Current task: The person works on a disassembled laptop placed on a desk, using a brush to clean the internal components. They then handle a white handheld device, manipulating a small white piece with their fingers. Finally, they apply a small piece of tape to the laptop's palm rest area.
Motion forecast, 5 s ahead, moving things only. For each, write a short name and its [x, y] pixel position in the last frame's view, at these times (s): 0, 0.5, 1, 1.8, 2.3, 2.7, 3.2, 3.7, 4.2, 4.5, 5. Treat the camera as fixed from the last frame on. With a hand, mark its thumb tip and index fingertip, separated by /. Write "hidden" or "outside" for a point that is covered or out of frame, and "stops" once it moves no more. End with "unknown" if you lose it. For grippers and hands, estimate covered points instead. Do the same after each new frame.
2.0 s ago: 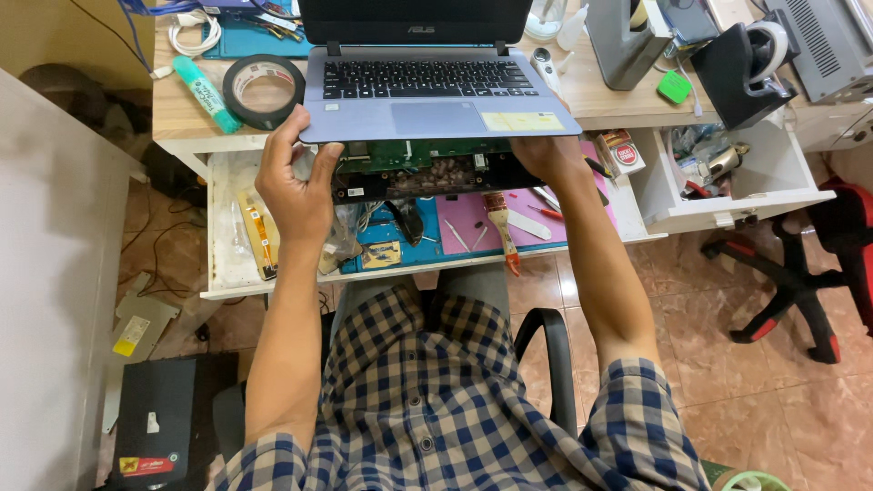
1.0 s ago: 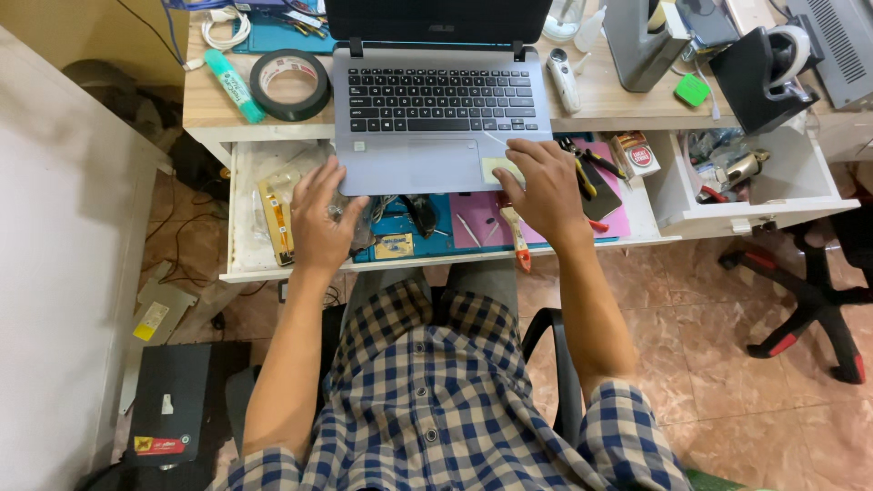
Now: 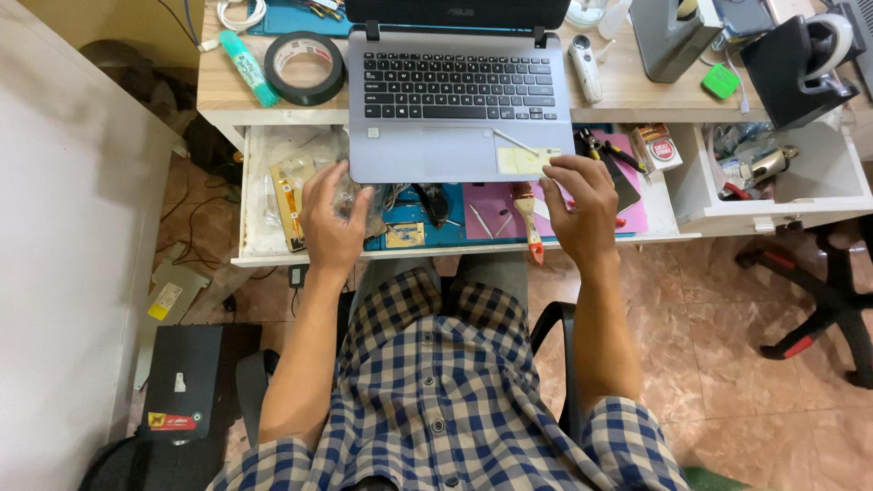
white handheld magnifier: [585, 68] [585, 68] [585, 68] [585, 68] [587, 63] [619, 68] [546, 241] [524, 270] [518, 276] [522, 274] [509, 272]
bent white ribbon cable: [487, 229] [487, 229] [480, 241] [470, 261] [471, 269] [451, 264] [456, 293] [453, 328] [450, 333] [467, 311] [455, 316]
left hand: [369, 187]/[346, 163] [414, 227]/[400, 205] [447, 243]/[438, 224] [460, 239]/[463, 241] [461, 245]/[469, 246] [437, 245]/[442, 242] [457, 261]/[450, 245] [466, 284]/[471, 281] [468, 293]/[474, 285] [469, 288]/[470, 285] [461, 285]/[461, 288]
right hand: [544, 177]/[543, 169] [488, 236]/[498, 227] [482, 228]/[491, 225] [587, 127]/[580, 121] [583, 79]/[602, 67] [622, 94]/[651, 74] [518, 259]/[535, 232] [483, 281]/[494, 252] [475, 290]/[488, 256] [479, 285]/[494, 251] [521, 275]/[499, 236]

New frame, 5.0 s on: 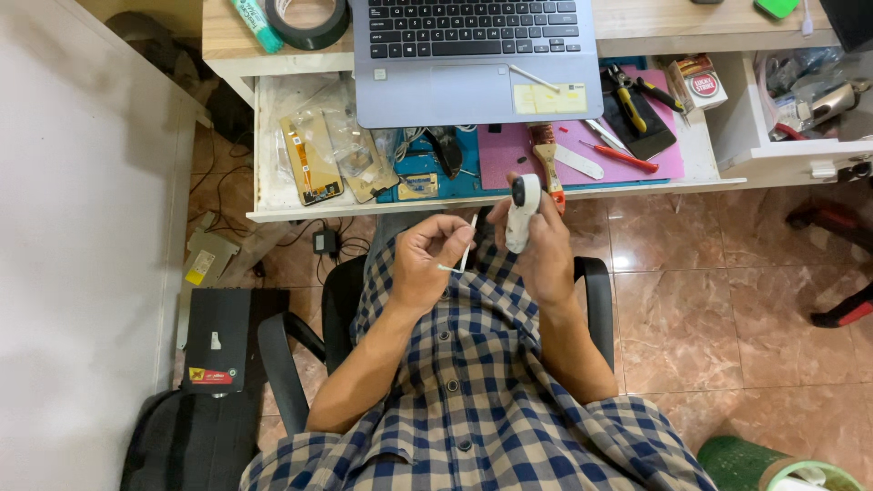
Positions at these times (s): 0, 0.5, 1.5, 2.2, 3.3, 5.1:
white handheld magnifier: [521, 213] [494, 219] [476, 233] [476, 236] [500, 199] [491, 204]
bent white ribbon cable: [464, 259] [456, 240] hidden hidden hidden hidden
left hand: [470, 228]/[471, 232] [454, 219]/[455, 214] [458, 219]/[458, 220] [456, 218]/[456, 220] [479, 169]/[479, 169] [472, 176]/[474, 178]
right hand: [534, 216]/[512, 177] [495, 231]/[503, 176] [476, 247]/[478, 206] [478, 248]/[481, 208] [484, 203]/[512, 165] [476, 209]/[503, 172]

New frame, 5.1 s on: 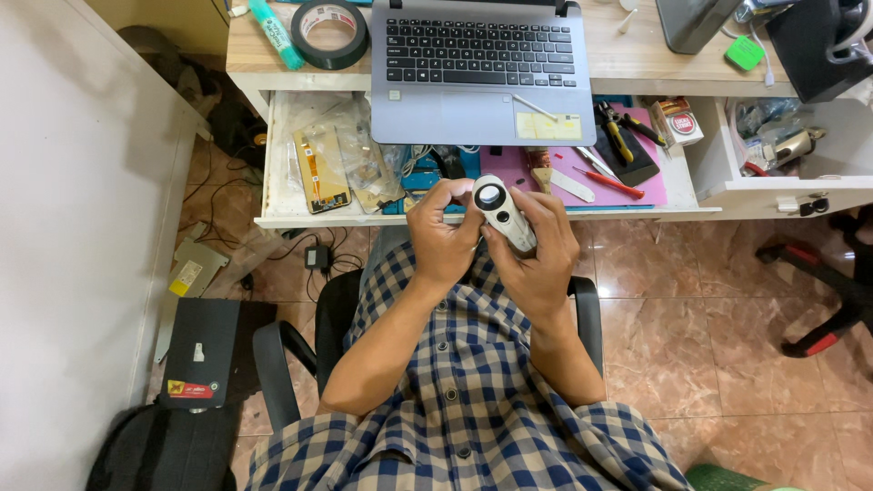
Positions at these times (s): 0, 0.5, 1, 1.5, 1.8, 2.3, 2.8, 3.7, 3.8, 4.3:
white handheld magnifier: [503, 213] [504, 213] [499, 251] [500, 237] [523, 226] [530, 224] [509, 235] stops
bent white ribbon cable: hidden hidden [473, 199] [479, 194] [481, 219] [492, 217] [490, 226] [485, 243] stops
left hand: [482, 190]/[483, 192] [481, 190]/[483, 191] [469, 178]/[469, 177] [475, 184]/[476, 184] [472, 193]/[474, 181] [495, 212]/[495, 210] stops
right hand: [486, 219]/[513, 186] [488, 220]/[514, 187] [464, 242]/[486, 210] [474, 231]/[491, 199] [485, 226]/[510, 194] [492, 225]/[519, 191] [490, 241]/[521, 208] stops

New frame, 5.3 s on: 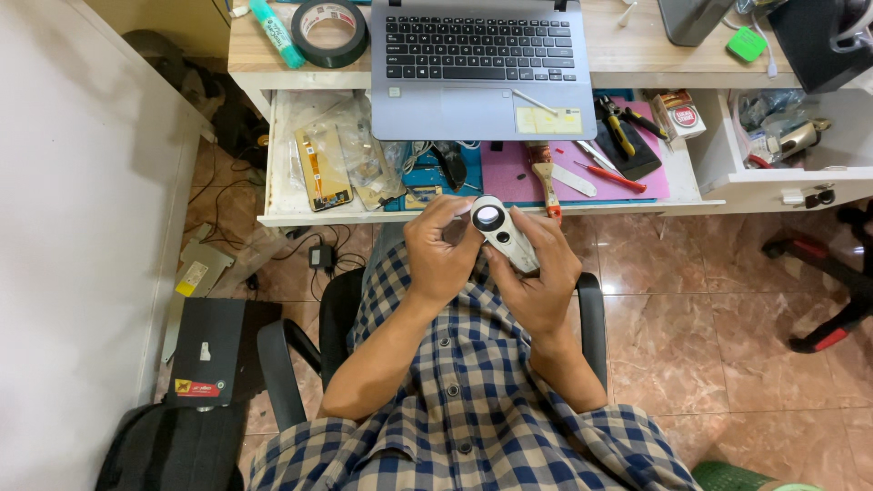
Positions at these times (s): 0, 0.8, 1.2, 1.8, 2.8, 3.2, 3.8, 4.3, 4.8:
white handheld magnifier: [505, 235] [507, 231] [504, 234] [503, 236] [496, 234] [494, 235] [503, 236] [593, 180] [568, 192]
bent white ribbon cable: [484, 243] [485, 241] [486, 245] [486, 245] [478, 244] [476, 245] [484, 246] [478, 235] [469, 231]
left hand: [488, 206]/[485, 207] [488, 209]/[486, 209] [488, 213]/[487, 216] [489, 216]/[486, 220] [479, 212]/[480, 213] [478, 214]/[477, 218] [487, 215]/[486, 217] [475, 205]/[476, 203] [463, 198]/[465, 194]
right hand: [486, 240]/[514, 207] [489, 237]/[517, 204] [487, 242]/[513, 208] [486, 244]/[513, 211] [479, 241]/[503, 207] [478, 242]/[503, 209] [485, 243]/[510, 211] [574, 194]/[600, 167] [558, 198]/[570, 184]

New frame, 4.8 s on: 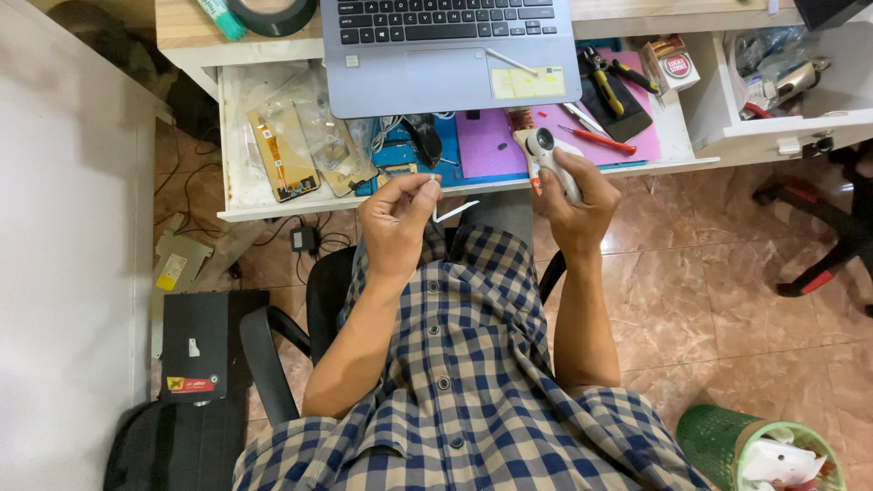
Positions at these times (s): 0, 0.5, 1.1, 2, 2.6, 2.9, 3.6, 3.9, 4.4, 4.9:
silver-blue ASUS laptop: [449, 34] [449, 34] [449, 34] [449, 34] [449, 34] [449, 34] [437, 9] [436, 1] [434, 6] [429, 8]
white handheld magnifier: [552, 162] [499, 152] [490, 146] stops
bent white ribbon cable: [445, 215] [447, 214] [448, 209] [438, 203] [414, 199] [415, 200] [422, 188] [425, 156] [425, 133] [421, 117]
short straight white ribbon cable: [511, 63] [511, 63] [511, 63] [509, 41] [485, 130] [476, 164] stops
left hand: [435, 179]/[437, 174] [440, 178]/[442, 173] [438, 173]/[442, 169] [426, 171]/[431, 165] [401, 167]/[403, 162] [403, 168]/[406, 162] [407, 157]/[408, 149] [410, 135]/[414, 130] [396, 115]/[401, 109] [391, 113]/[399, 107]
right hand: [542, 168]/[554, 152] [491, 159]/[500, 135] [526, 101]/[527, 91] [541, 62]/[523, 44] [502, 155]/[492, 146] [495, 125]/[501, 118] [494, 90]/[500, 81] [502, 84]/[498, 79] [495, 89]/[498, 83] [434, 130]/[431, 130]

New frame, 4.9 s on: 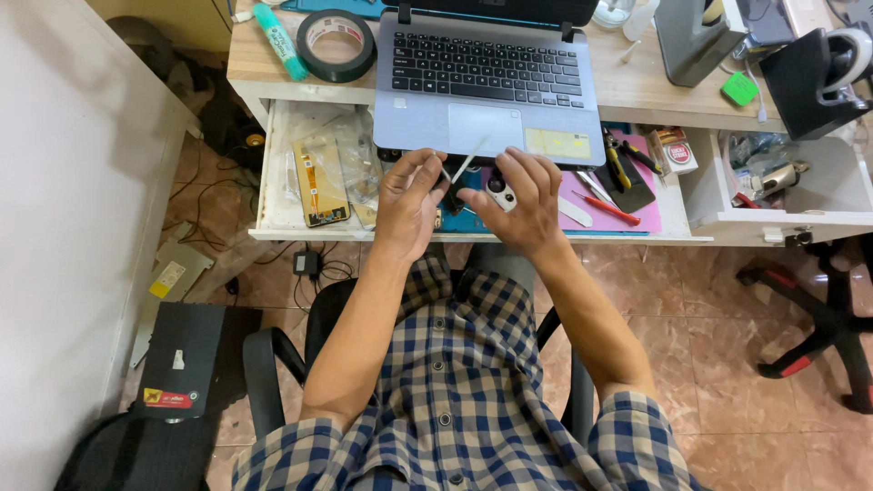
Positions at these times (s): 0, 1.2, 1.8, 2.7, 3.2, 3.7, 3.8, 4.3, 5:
silver-blue ASUS laptop: [486, 85] [490, 84] [504, 62] [502, 46] stops
bent white ribbon cable: [461, 170] [531, 158] [573, 113] hidden hidden hidden hidden hidden hidden
left hand: [435, 163]/[442, 159] [433, 144]/[437, 110] [437, 110]/[436, 62] [428, 100]/[431, 52] stops
right hand: [471, 183]/[474, 184] [528, 173]/[530, 173] [568, 129]/[560, 130] [604, 109]/[602, 88] [587, 101]/[586, 77] [599, 105]/[594, 85] [602, 110]/[596, 92] [577, 136]/[562, 128] [538, 164]/[536, 156]

